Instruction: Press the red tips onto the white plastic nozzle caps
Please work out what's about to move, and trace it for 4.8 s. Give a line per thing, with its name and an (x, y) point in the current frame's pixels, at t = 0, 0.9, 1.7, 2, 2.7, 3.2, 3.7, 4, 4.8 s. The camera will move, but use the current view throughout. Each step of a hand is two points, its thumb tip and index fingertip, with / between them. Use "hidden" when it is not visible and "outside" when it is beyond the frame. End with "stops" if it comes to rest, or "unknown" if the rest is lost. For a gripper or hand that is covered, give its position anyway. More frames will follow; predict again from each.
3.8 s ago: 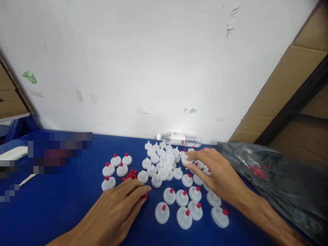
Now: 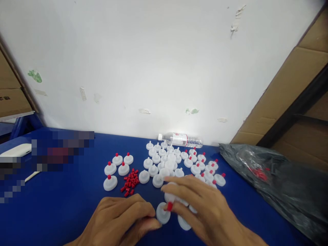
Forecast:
white plastic nozzle cap: (171, 193) (195, 169) hidden hidden hidden hidden hidden hidden hidden
white plastic nozzle cap: (179, 173) (179, 173) (179, 175) (181, 164) (165, 212) (174, 194) (181, 181) (184, 174) (179, 177)
small red tip: hidden hidden hidden hidden hidden (153, 220) (153, 220) (180, 175) (181, 171)
left hand: (156, 223)/(155, 222) (144, 201)/(156, 193) (149, 199)/(156, 197) (143, 198)/(155, 194) (150, 217)/(160, 216) (150, 218)/(154, 225) (151, 221)/(157, 225) (140, 185)/(146, 182) (134, 182)/(137, 180)
right hand: (172, 199)/(162, 190) (185, 167)/(184, 170) (181, 174)/(179, 175) (188, 168)/(185, 167) (162, 226)/(163, 207) unknown

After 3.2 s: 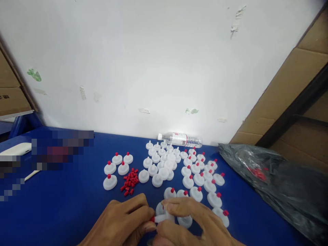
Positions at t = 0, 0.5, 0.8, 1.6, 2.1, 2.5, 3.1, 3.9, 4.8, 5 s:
white plastic nozzle cap: (173, 193) (180, 180) (183, 174) (179, 177) (178, 177) hidden hidden (181, 177) stops
small red tip: (153, 219) (153, 219) (180, 175) (180, 171) (181, 170) hidden hidden (183, 171) stops
white plastic nozzle cap: hidden hidden hidden (169, 175) (169, 175) (169, 175) (179, 179) (164, 207) (166, 211) (180, 179)
small red tip: hidden hidden hidden hidden hidden hidden hidden hidden (150, 217) (172, 180)
left hand: (150, 217)/(154, 224) (151, 219)/(157, 224) (139, 184)/(146, 182) (134, 182)/(136, 180) (134, 183)/(135, 180) (128, 182)/(133, 182) (135, 184)/(139, 184) (149, 207)/(158, 206) (150, 214)/(153, 221) (146, 193)/(151, 189)

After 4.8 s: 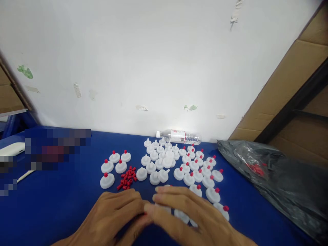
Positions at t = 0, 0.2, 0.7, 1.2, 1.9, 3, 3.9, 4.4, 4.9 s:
white plastic nozzle cap: (163, 208) (177, 176) (212, 146) (208, 153) hidden hidden hidden hidden hidden
small red tip: (146, 216) (169, 178) hidden hidden hidden hidden hidden hidden hidden
white plastic nozzle cap: (163, 176) (163, 176) (163, 176) (163, 176) (163, 176) (166, 194) (162, 205) (163, 217) (163, 216)
small red tip: hidden hidden hidden hidden hidden hidden (149, 204) (147, 213) (149, 217)
left hand: (146, 213)/(149, 220) (143, 191)/(149, 187) (134, 184)/(139, 184) (132, 185)/(138, 185) (131, 181)/(136, 181) (139, 196)/(152, 196) (142, 208)/(152, 203) (147, 215)/(149, 220) (146, 216)/(151, 225)
right hand: (166, 226)/(147, 214) (180, 179)/(170, 173) (212, 144)/(212, 144) (212, 147)/(210, 150) (175, 187)/(165, 175) (172, 204)/(158, 198) (169, 223)/(156, 213) (159, 228)/(151, 230) (162, 223)/(149, 224)

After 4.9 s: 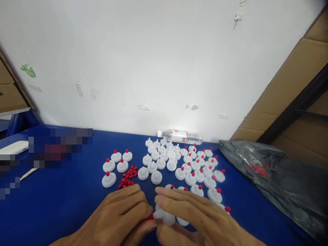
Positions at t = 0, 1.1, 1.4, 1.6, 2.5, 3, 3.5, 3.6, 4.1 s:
white plastic nozzle cap: (166, 217) (210, 154) (210, 156) (211, 156) hidden hidden hidden hidden hidden
small red tip: (151, 217) (207, 149) (208, 151) (209, 151) hidden hidden hidden hidden hidden
white plastic nozzle cap: (172, 165) (172, 165) (172, 165) (172, 165) (172, 165) (179, 166) (171, 181) (171, 185) (169, 197)
left hand: (148, 216)/(153, 224) (133, 185)/(134, 189) (127, 185)/(134, 188) (117, 187)/(132, 187) (118, 193)/(145, 184) (128, 197)/(152, 192) (142, 193)/(155, 193) (142, 193)/(155, 192) (147, 200)/(159, 196)
right hand: (164, 224)/(152, 224) (209, 149)/(206, 151) (209, 152)/(207, 153) (211, 152)/(208, 154) (187, 172)/(177, 164) (181, 179)/(177, 166) (185, 190)/(164, 184) (185, 194)/(161, 186) (174, 205)/(161, 191)

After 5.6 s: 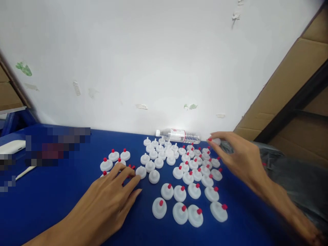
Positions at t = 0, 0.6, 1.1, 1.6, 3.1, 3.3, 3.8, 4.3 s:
white plastic nozzle cap: (216, 142) (217, 153) (214, 155) hidden hidden hidden hidden hidden
small red tip: (210, 139) (219, 148) (216, 151) hidden hidden hidden hidden hidden
white plastic nozzle cap: hidden hidden hidden hidden (161, 195) (160, 196) (155, 211) (150, 208)
small red tip: hidden hidden hidden hidden (144, 193) (143, 195) (139, 209) (135, 207)
left hand: (135, 185)/(141, 180) (122, 190)/(129, 190) (108, 193)/(133, 189) (116, 193)/(139, 188) (141, 197)/(149, 191) (139, 197)/(146, 192) (138, 207)/(145, 209) (135, 207)/(139, 216)
right hand: (211, 142)/(209, 139) (215, 150)/(218, 148) (215, 143)/(215, 151) (190, 163)/(179, 152) (160, 207)/(153, 190) (162, 209)/(157, 196) (167, 235)/(156, 232) (161, 225)/(147, 223)

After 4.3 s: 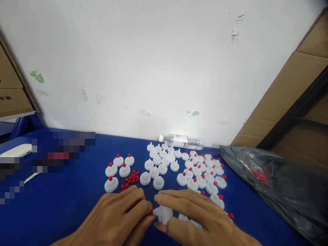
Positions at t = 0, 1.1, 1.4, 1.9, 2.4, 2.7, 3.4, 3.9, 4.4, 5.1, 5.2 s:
white plastic nozzle cap: (164, 214) (180, 160) (180, 161) (180, 161) (180, 161) (180, 161) (180, 161) (180, 161) (180, 161) hidden hidden
small red tip: (151, 213) (181, 155) (182, 156) (182, 156) (182, 156) (182, 156) (182, 156) (182, 156) (182, 156) hidden hidden
white plastic nozzle cap: (175, 166) (175, 166) (175, 166) (175, 166) (177, 169) (186, 182) (170, 206) (164, 218) (170, 188) (175, 167) (175, 170)
small red tip: hidden (136, 194) hidden hidden hidden (151, 198) (154, 202) (150, 217) (153, 216) (174, 160) hidden
left hand: (145, 213)/(147, 224) (118, 200)/(123, 203) (135, 191)/(136, 198) (136, 201)/(148, 198) (126, 199)/(152, 196) (150, 198)/(156, 197) (148, 203)/(158, 201) (147, 216)/(155, 218) (149, 213)/(154, 214) (128, 191)/(134, 196) (130, 191)/(136, 196)
right hand: (170, 233)/(157, 230) (187, 170)/(178, 159) (188, 169)/(179, 160) (186, 173)/(176, 161) (183, 178)/(175, 169) (183, 189)/(177, 178) (176, 209)/(163, 202) (172, 230)/(159, 233) unknown

